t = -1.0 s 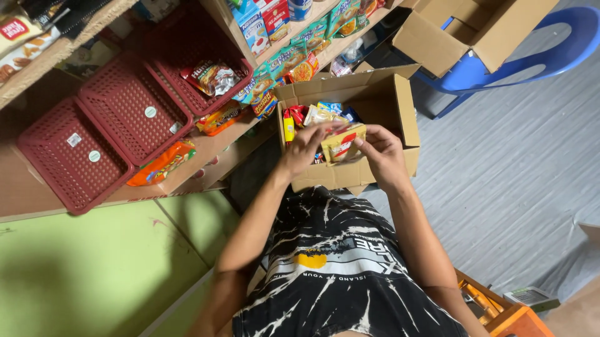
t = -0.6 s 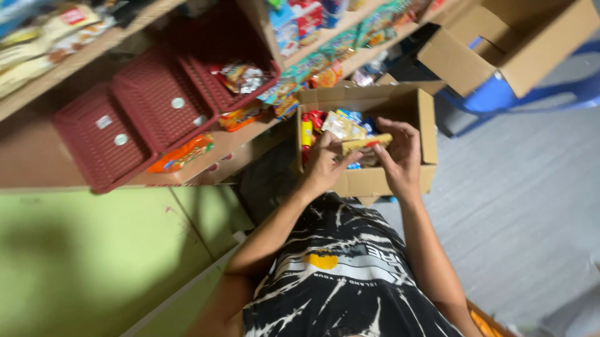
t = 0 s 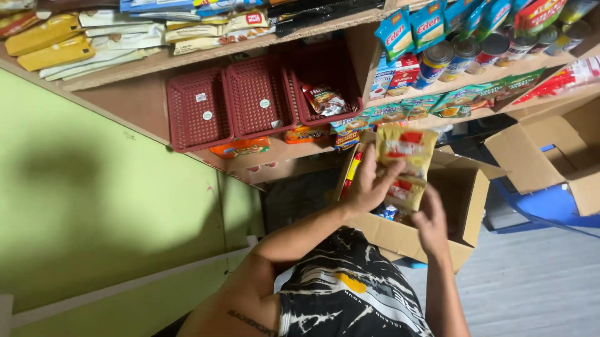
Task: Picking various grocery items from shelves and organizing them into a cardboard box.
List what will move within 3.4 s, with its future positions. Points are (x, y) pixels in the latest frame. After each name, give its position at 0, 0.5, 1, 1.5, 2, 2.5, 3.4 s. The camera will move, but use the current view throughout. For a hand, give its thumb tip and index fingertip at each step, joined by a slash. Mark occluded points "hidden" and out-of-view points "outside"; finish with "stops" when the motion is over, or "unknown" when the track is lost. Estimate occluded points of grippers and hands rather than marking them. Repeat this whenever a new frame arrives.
strip of yellow coffee sachets: (404, 167) (383, 142) (404, 191) (397, 198) (406, 193) (408, 190) (380, 186)
left hand: (402, 168)/(399, 152) (380, 116)/(377, 103) (404, 184)/(407, 170) (395, 194)/(399, 178) (397, 194)/(398, 179) (405, 189)/(398, 161) (375, 170)/(378, 151)
right hand: (412, 208)/(418, 186) (391, 208)/(388, 203) (426, 186)/(431, 174) (424, 181)/(422, 169) (422, 195)/(419, 175) (420, 195)/(411, 175) (424, 205)/(397, 195)

